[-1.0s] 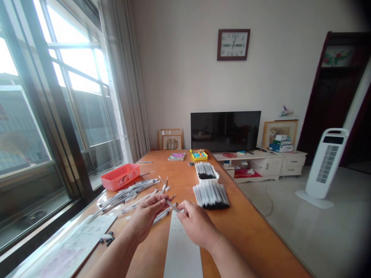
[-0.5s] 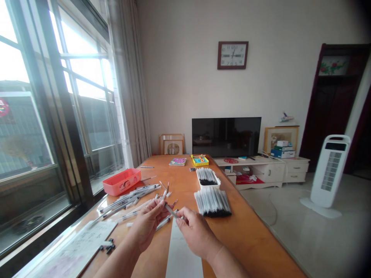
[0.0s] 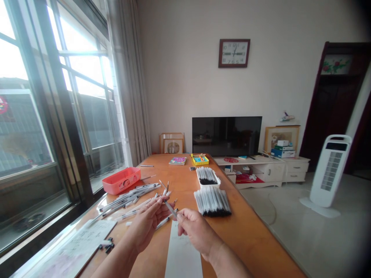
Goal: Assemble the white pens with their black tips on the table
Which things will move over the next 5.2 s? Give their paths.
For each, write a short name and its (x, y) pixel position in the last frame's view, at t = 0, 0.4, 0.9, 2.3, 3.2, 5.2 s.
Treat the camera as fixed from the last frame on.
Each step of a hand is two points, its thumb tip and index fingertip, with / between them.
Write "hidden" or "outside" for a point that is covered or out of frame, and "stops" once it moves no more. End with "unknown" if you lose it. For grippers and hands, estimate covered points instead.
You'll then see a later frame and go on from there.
white pen: (173, 212) (175, 213) (173, 216) (174, 219) (179, 227) (184, 223)
left hand: (162, 200)/(168, 199) (164, 201)/(167, 209) (161, 200)/(168, 201) (165, 204)/(166, 207) (164, 205)/(168, 205) unknown
right hand: (179, 212)/(178, 226) (179, 213)/(178, 227) (176, 215)/(175, 228) (176, 217)/(174, 228) (176, 220)/(174, 229) (181, 216)/(184, 225)

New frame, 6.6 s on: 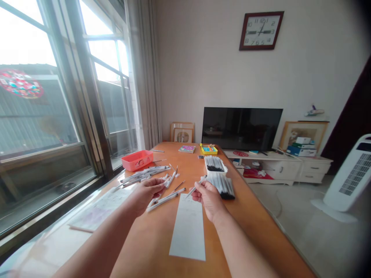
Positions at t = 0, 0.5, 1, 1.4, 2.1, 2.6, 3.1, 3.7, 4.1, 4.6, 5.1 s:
white pen: (195, 187) (197, 184) (197, 184) (197, 185) (195, 185) (195, 185) (195, 185) (220, 176) (225, 180) hidden hidden
small translucent pen cap: (166, 183) (184, 189) (184, 189) (185, 192) (183, 191) (183, 191) (182, 190) hidden hidden hidden hidden
left hand: (167, 185)/(166, 186) (183, 190)/(184, 191) (184, 190)/(184, 192) (186, 192)/(185, 196) (185, 192)/(182, 196) (184, 192)/(183, 196) (182, 191)/(181, 194) (177, 185)/(177, 186) (174, 183)/(175, 186) (173, 182)/(173, 185) (166, 179)/(165, 179)
right hand: (195, 182)/(197, 187) (201, 178)/(202, 181) (198, 180)/(199, 183) (197, 180)/(197, 184) (195, 180)/(196, 184) (195, 181)/(195, 185) (206, 177)/(204, 181) (224, 179)/(226, 180) (227, 183)/(228, 184) (227, 187)/(228, 188) (231, 183)/(231, 184)

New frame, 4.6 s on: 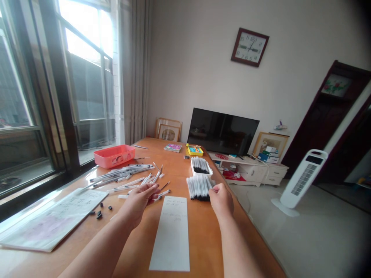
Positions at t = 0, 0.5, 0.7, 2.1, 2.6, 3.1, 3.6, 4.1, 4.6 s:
white pen barrel: hidden hidden hidden hidden hidden hidden (175, 199) (186, 183) (200, 184)
left hand: (159, 185)/(158, 188) (151, 181)/(150, 181) (139, 178)/(137, 177) (125, 175)/(122, 173) (122, 193)/(119, 189) (138, 189)/(135, 190) (170, 189)/(168, 191) (163, 189)/(160, 189) (166, 181)/(164, 184)
right hand: (213, 191)/(214, 192) (218, 187)/(217, 188) (216, 186)/(215, 186) (200, 187)/(199, 190) (200, 187)/(199, 190) (190, 191)/(186, 191) (178, 203)/(175, 205) (191, 192)/(189, 195) (197, 186)/(197, 187)

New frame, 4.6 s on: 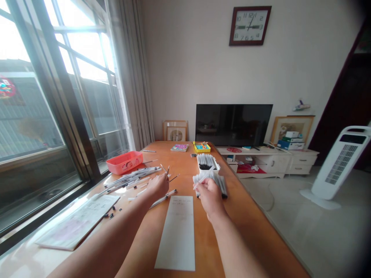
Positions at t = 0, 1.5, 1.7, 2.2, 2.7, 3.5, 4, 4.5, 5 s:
white pen barrel: (202, 181) (183, 195) (183, 197) (182, 198) (179, 194) (175, 196) (173, 198) stops
small black pen tip: hidden hidden hidden hidden hidden (140, 196) (157, 187) (158, 190) (159, 191)
left hand: (169, 182)/(168, 184) (152, 186)/(151, 188) (154, 187)/(151, 189) (161, 178)/(161, 179) (120, 204)/(122, 204) (140, 197)/(139, 196) (157, 189)/(158, 190) stops
right hand: (198, 184)/(199, 185) (192, 199)/(185, 197) (190, 200)/(184, 198) (186, 202)/(181, 200) (185, 201)/(182, 201) (182, 204)/(177, 202) (181, 206)/(176, 201) stops

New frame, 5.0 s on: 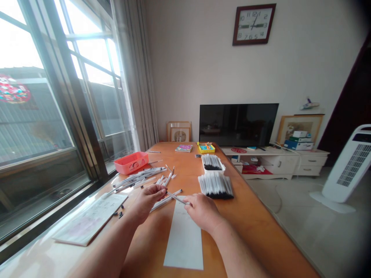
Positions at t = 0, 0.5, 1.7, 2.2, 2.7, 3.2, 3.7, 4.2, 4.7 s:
white pen barrel: (181, 200) (180, 200) (173, 196) (170, 196) (170, 197) (169, 200) (170, 201) (172, 203) (171, 206)
small black pen tip: (166, 190) (166, 191) (162, 185) (159, 185) (158, 185) (158, 188) (159, 189) (160, 187) hidden
left hand: (166, 191)/(167, 192) (167, 192)/(167, 193) (164, 188)/(164, 184) (157, 182)/(160, 187) (155, 182)/(161, 183) (158, 184)/(158, 187) (158, 184)/(159, 190) (160, 186)/(163, 186) (161, 187)/(164, 187)
right hand: (187, 207)/(182, 203) (187, 206)/(184, 203) (177, 200)/(177, 207) (174, 200)/(174, 205) (174, 200)/(174, 208) (173, 202)/(175, 211) (173, 202)/(174, 208) (173, 201)/(173, 209) (171, 203)/(172, 212)

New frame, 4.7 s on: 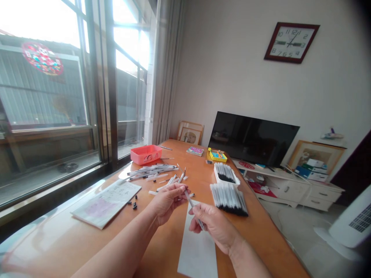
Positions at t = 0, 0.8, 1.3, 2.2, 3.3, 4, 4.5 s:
white pen barrel: (194, 210) (197, 212) (199, 219) (216, 201) (219, 198) (216, 195) (213, 196)
left hand: (186, 187)/(186, 188) (189, 191)/(190, 193) (190, 192)/(192, 194) (187, 177)/(186, 176) (194, 182)/(192, 182) (202, 201)/(200, 202) (204, 203)/(202, 204)
right hand: (196, 207)/(192, 216) (194, 206)/(195, 215) (198, 208)/(192, 216) (218, 191)/(213, 196) (226, 188)/(224, 194) (221, 190)/(219, 193) (217, 191)/(215, 194)

